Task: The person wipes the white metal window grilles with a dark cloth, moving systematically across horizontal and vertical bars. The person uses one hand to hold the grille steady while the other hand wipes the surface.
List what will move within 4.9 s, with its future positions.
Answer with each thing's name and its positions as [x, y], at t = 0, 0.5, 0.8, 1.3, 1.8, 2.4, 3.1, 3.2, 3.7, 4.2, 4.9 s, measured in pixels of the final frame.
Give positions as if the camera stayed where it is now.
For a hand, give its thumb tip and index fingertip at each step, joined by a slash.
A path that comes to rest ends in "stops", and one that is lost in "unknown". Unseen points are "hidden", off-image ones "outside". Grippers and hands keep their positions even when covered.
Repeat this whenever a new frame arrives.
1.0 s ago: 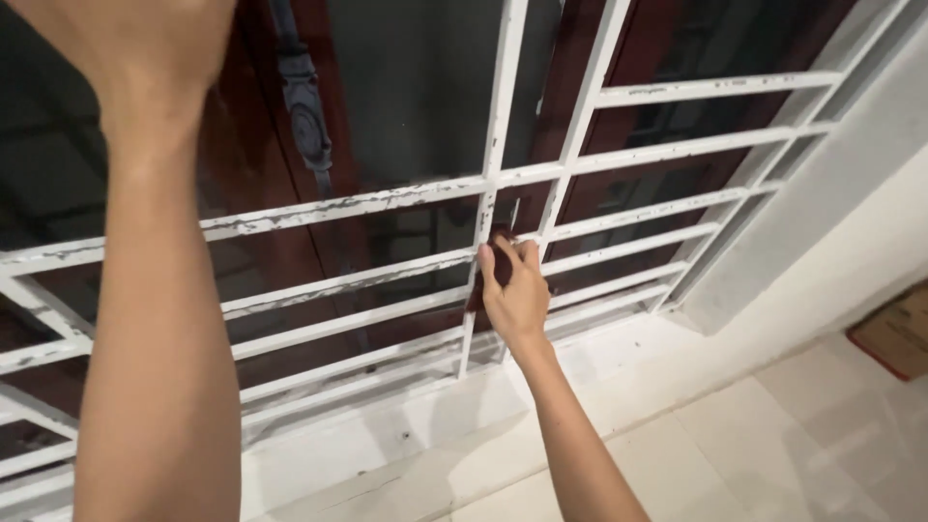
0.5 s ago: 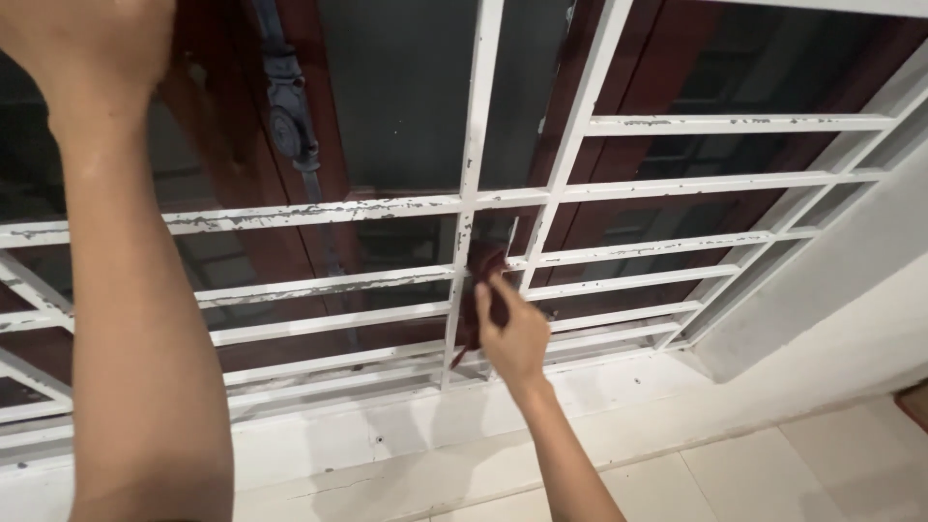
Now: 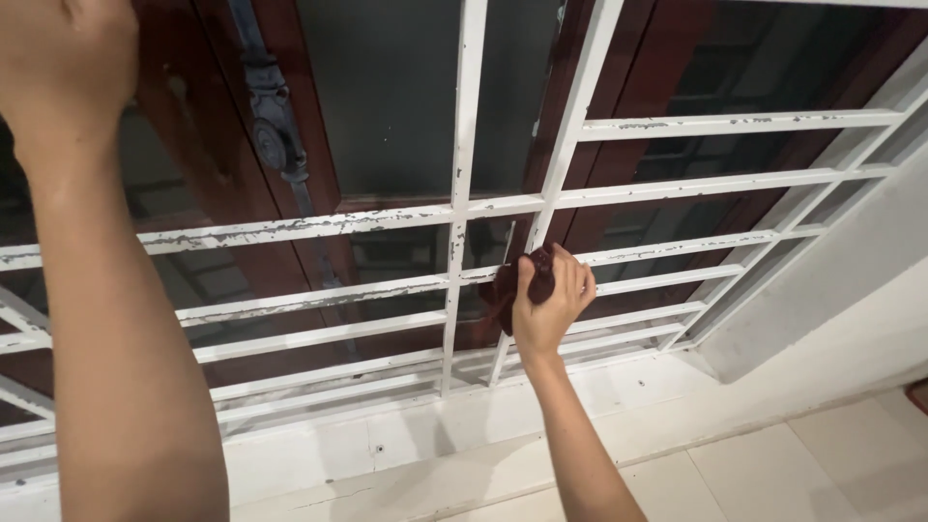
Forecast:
dark maroon cloth: [519, 287] [559, 268] [569, 278] [565, 266] [539, 280] [551, 300] [566, 297] [541, 277] [492, 309] [490, 341] [520, 318]
left hand: outside/[61, 27] outside outside/[69, 8] [194, 27]/[186, 67] [443, 184]/[424, 213] [439, 186]/[421, 216] stops
right hand: [525, 261]/[540, 255] [577, 218]/[594, 208] [539, 226]/[567, 197] [549, 212]/[565, 206] [526, 207]/[548, 173] [527, 225]/[531, 202] [558, 245]/[559, 222] [531, 217]/[542, 187] [465, 245]/[469, 204] [479, 307]/[475, 222] [514, 327]/[515, 255]

